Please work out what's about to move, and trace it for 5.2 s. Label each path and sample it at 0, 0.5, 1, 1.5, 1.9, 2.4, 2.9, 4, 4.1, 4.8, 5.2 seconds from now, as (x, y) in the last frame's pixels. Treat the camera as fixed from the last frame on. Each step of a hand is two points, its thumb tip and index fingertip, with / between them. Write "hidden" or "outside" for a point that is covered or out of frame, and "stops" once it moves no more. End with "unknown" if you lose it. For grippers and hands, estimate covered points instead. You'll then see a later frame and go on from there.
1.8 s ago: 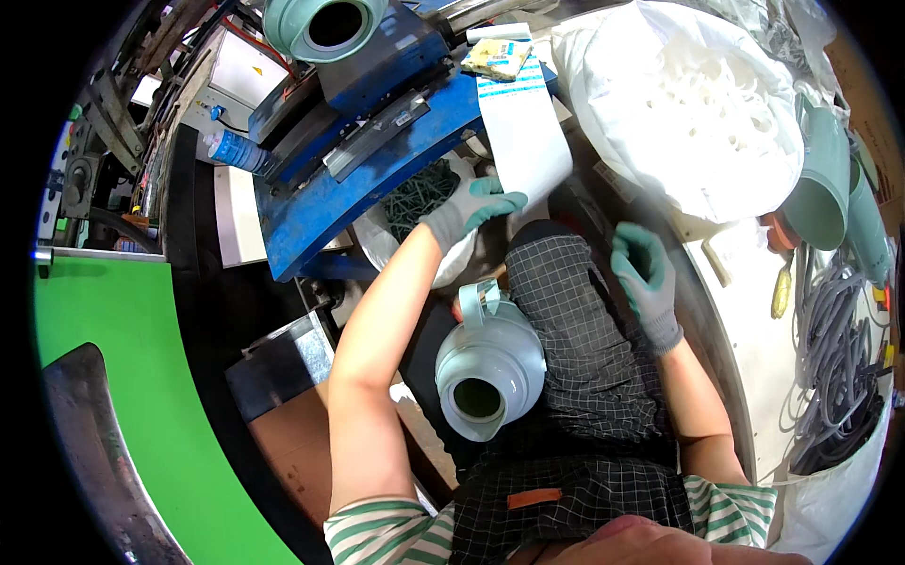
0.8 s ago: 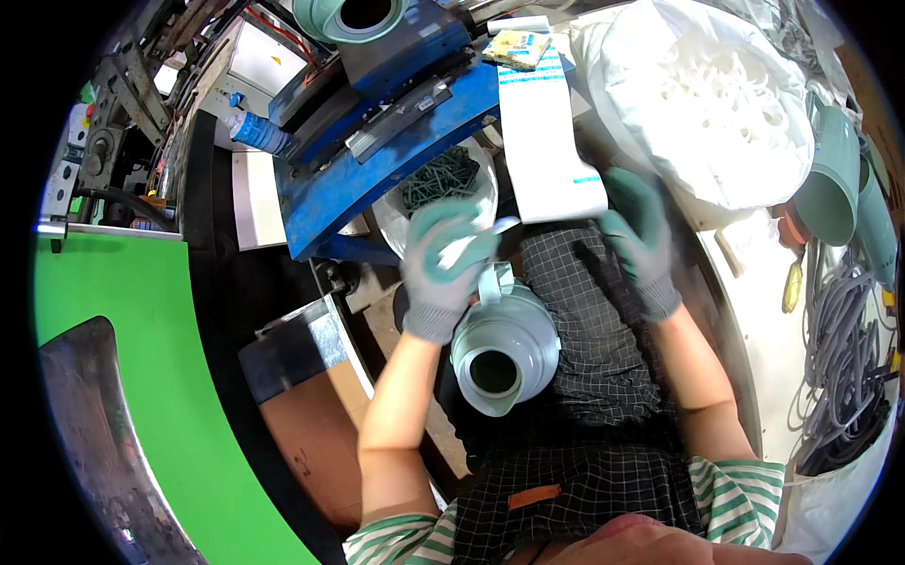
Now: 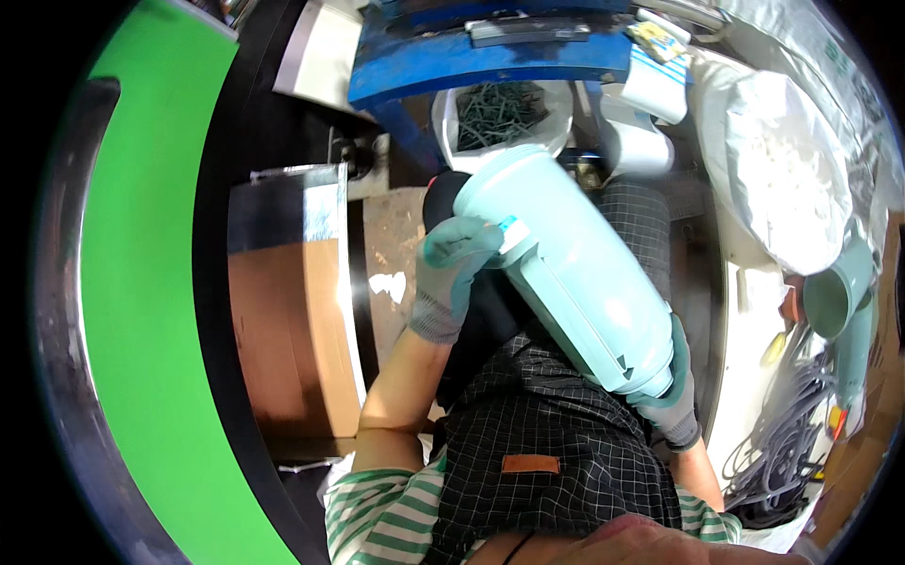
mint green thermos shell: (573, 268) (566, 280) (632, 255) (800, 117) outside outside stops
mint green thermos shell: outside outside outside outside (562, 309) (560, 295) (584, 284) (578, 290) (568, 286) (587, 316) (592, 320)
small blue and white sticker: (512, 232) (510, 250) hidden hidden hidden hidden hidden hidden hidden hidden hidden
gray curved plastic handle: hidden hidden hidden hidden hidden hidden hidden (499, 157) (494, 96) (521, 120) (532, 136)
left hand: (491, 239)/(491, 232) (490, 265)/(474, 245) (548, 148)/(529, 106) (628, 114)/(611, 59) (566, 337)/(552, 322) (542, 343)/(535, 343) (562, 320)/(549, 327) (440, 200)/(435, 199) (418, 182)/(428, 190) (491, 161)/(506, 197) (503, 177)/(520, 208)
right hand: (618, 399)/(675, 316) (603, 402)/(665, 330) (677, 403)/(710, 306) (839, 266)/(843, 226) outside (595, 8)/(564, 7) (804, 396)/(814, 399) (558, 357)/(591, 258) (545, 359)/(568, 260) (608, 390)/(647, 300) (601, 384)/(628, 300)

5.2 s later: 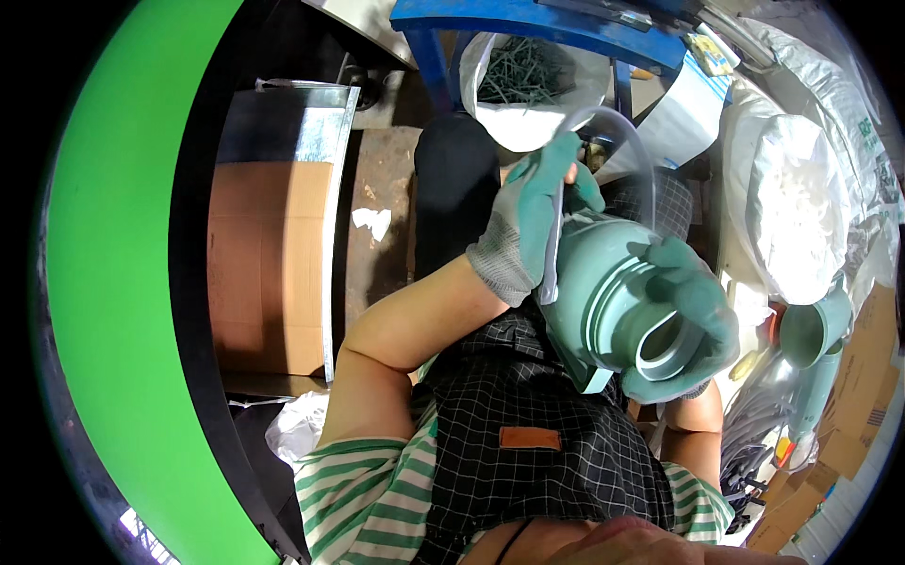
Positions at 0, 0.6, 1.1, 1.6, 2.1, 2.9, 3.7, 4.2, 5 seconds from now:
mint green thermos shell: (619, 299) (601, 276) (570, 292) (590, 287) (559, 248) (790, 457) hidden hidden (781, 435)
mint green thermos shell: hidden hidden hidden hidden hidden hidden (223, 311) (259, 198) (307, 166)
gray curved plastic handle: (605, 113) (718, 513) (605, 92) (640, 126) (564, 24) hidden hidden hidden hidden
left hand: (565, 141)/(572, 176) (633, 436)/(614, 402) (483, 165)/(487, 138) (571, 363)/(599, 312) (543, 286)/(512, 171) (495, 154)/(505, 121) (401, 194)/(367, 183) (296, 227)/(255, 243) (282, 199)/(286, 219)
right hand: (613, 363)/(659, 289) (652, 326)/(653, 280) (660, 205)/(665, 148) (660, 214)/(660, 166) (677, 221)/(713, 176) (806, 440)/(806, 433) (597, 231)/(603, 207) (585, 229)/(590, 208) (578, 242)/(584, 224)

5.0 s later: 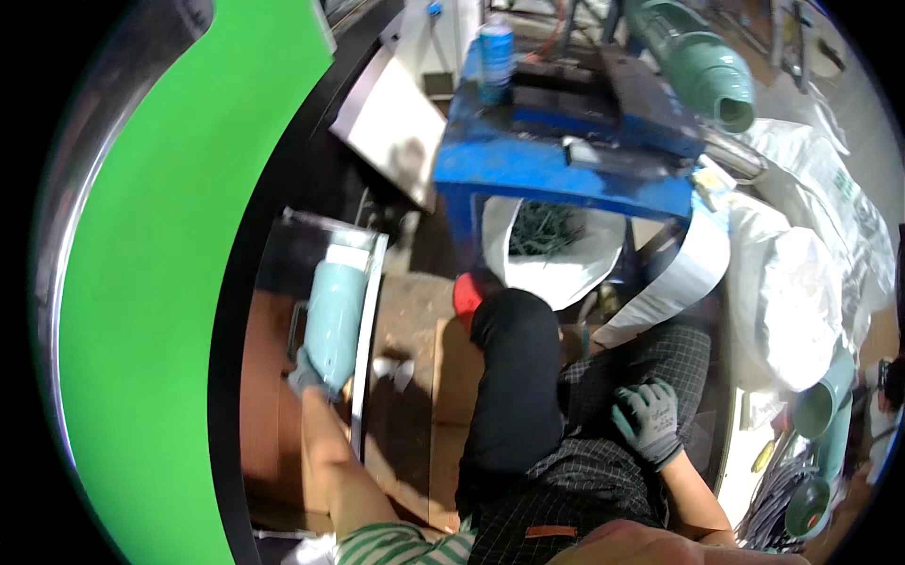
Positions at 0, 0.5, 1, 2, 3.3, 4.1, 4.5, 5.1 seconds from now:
mint green thermos shell: (332, 322) (344, 317) (649, 436) (679, 436) (697, 417) (678, 415) (672, 401) (652, 396)
white plastic ring: hidden hidden hidden hidden hidden hidden (687, 363) (647, 375)
left hand: (301, 345)/(303, 364) (332, 344)/(318, 345) (592, 431)/(612, 382) (624, 456)/(629, 432) (638, 443)/(652, 374) (659, 438)/(684, 381) (648, 418)/(675, 380) (644, 432)/(644, 373)
right hand: (618, 410)/(622, 393) (607, 401)/(615, 382) (639, 400)/(584, 425) (604, 432)/(626, 390) (700, 427)/(706, 385) (779, 289)/(777, 287) (683, 408)/(696, 390) (640, 438)/(650, 410)

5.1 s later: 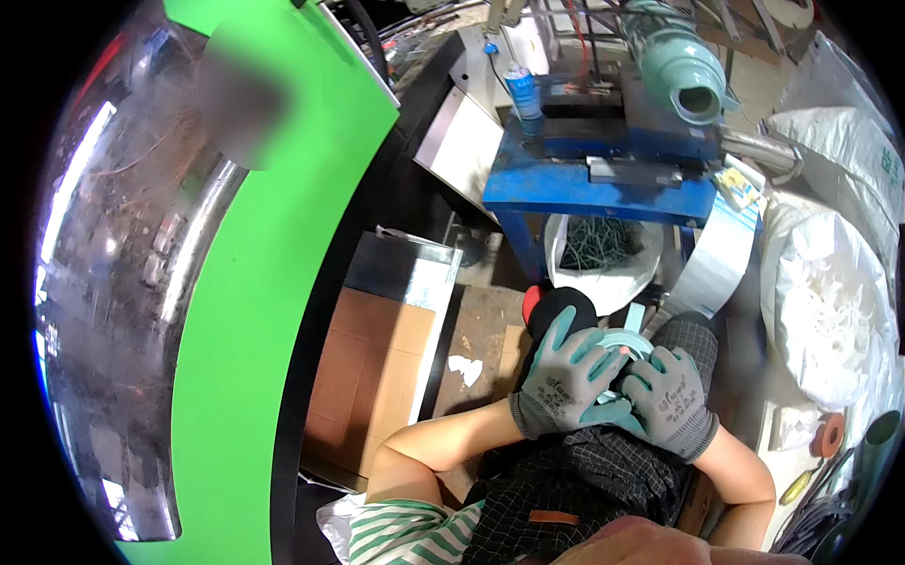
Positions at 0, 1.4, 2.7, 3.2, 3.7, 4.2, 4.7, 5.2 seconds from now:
mint green thermos shell: (679, 66) (679, 66) (679, 66) (679, 66) (679, 66) (679, 66) (649, 289) (617, 401)
mint green thermos shell: (622, 370) (615, 377) (644, 397) (631, 385) (630, 389) (777, 333) (801, 190) (682, 56)
small blue and white sticker: hidden (716, 309) (659, 385) (594, 344) (602, 352) hidden hidden hidden
left hand: (623, 409)/(621, 351) (705, 312)/(713, 291) (642, 386)/(640, 376) (579, 343)/(581, 338) (565, 352)/(551, 314) (704, 180)/(687, 125) (609, 374)/(590, 365) (599, 441)/(600, 430)
right hand: (618, 414)/(628, 388) (722, 317)/(716, 307) (702, 451)/(679, 434) (635, 503)/(710, 437) (649, 507)/(705, 444) (787, 484)/(798, 436) (830, 297)/(847, 254) (718, 63)/(689, 54)

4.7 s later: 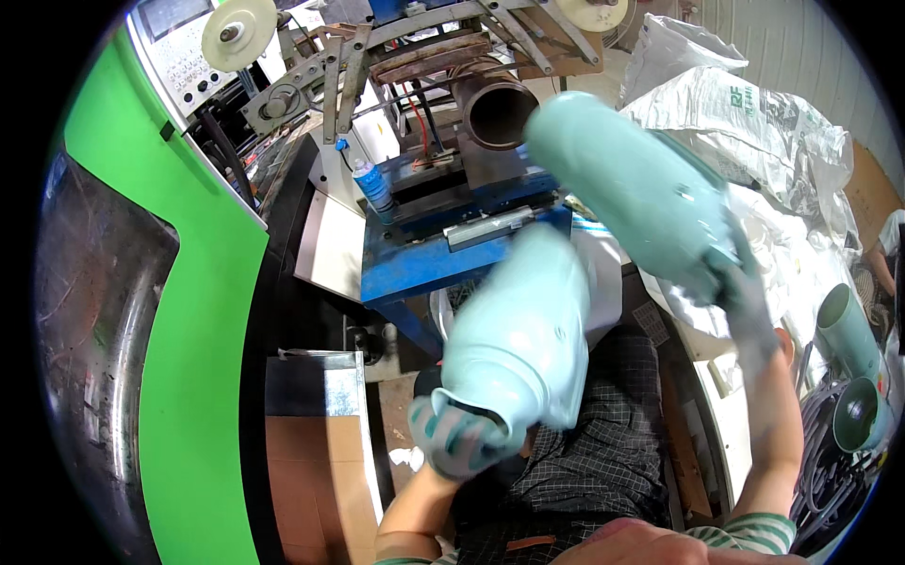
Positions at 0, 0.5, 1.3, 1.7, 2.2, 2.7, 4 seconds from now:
mint green thermos shell: (516, 339) (536, 438) (562, 433) (555, 431) (537, 416) (567, 434) (530, 463)
mint green thermos shell: (636, 191) (507, 108) (483, 141) stops
gray curved plastic handle: hidden hidden hidden (793, 443) (510, 363) (492, 317) (517, 340)
left hand: (518, 419)/(495, 419) (543, 475)/(538, 466) (542, 458)/(523, 460) (544, 476)/(535, 454) (461, 398)/(454, 388) (475, 350)/(487, 363) (541, 509)/(523, 463)
right hand: (702, 262)/(709, 215) (539, 104)/(513, 104) (808, 460)/(824, 461) (818, 433)/(828, 432) (548, 482)/(562, 417) (583, 479)/(609, 381) (565, 378)/(551, 347)

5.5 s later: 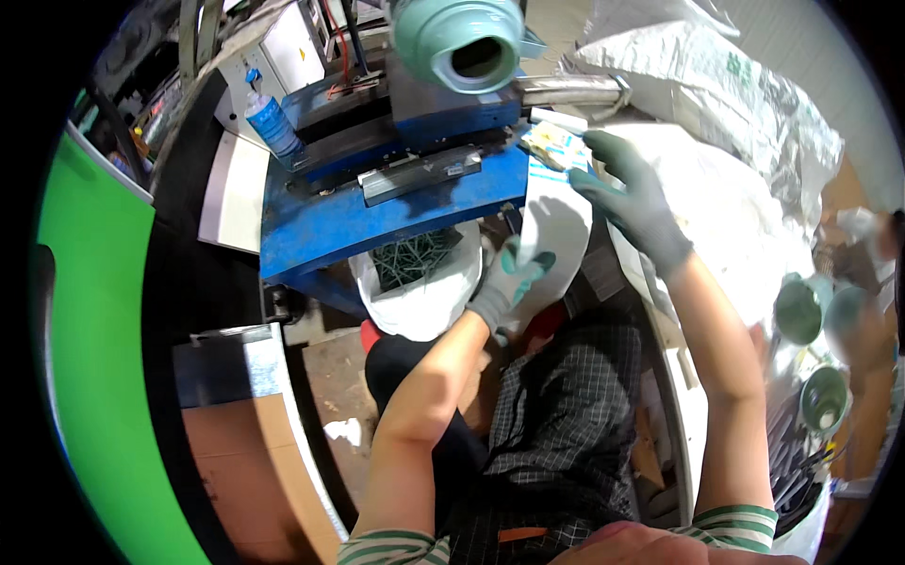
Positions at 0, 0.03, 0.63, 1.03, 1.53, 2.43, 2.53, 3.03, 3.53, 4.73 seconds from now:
long white label strip: (554, 233) (557, 232) (577, 247) (576, 255) (574, 270) (572, 214) (575, 208) (567, 191) (555, 221) (563, 239)
small yellow box: (554, 145) (554, 145) (556, 138) (564, 127) (563, 131) (571, 142) (574, 146) (567, 140) (577, 125) (557, 144)
left hand: (549, 257)/(538, 244) (556, 259)/(548, 251) (554, 283)/(552, 286) (553, 325)/(544, 331) (538, 360)/(524, 356) (567, 232)/(552, 195) (570, 232)/(554, 199) (572, 215)/(554, 192) (554, 177)/(545, 153) (605, 196)/(600, 154)
right hand: (573, 179)/(590, 138) (564, 170)/(583, 134) (541, 150)/(572, 123) (549, 137)/(574, 113) (549, 142)/(571, 113) (568, 151)/(578, 125) (573, 156)/(579, 131) (561, 150)/(572, 132) (576, 129)/(581, 124) (550, 142)/(561, 141)

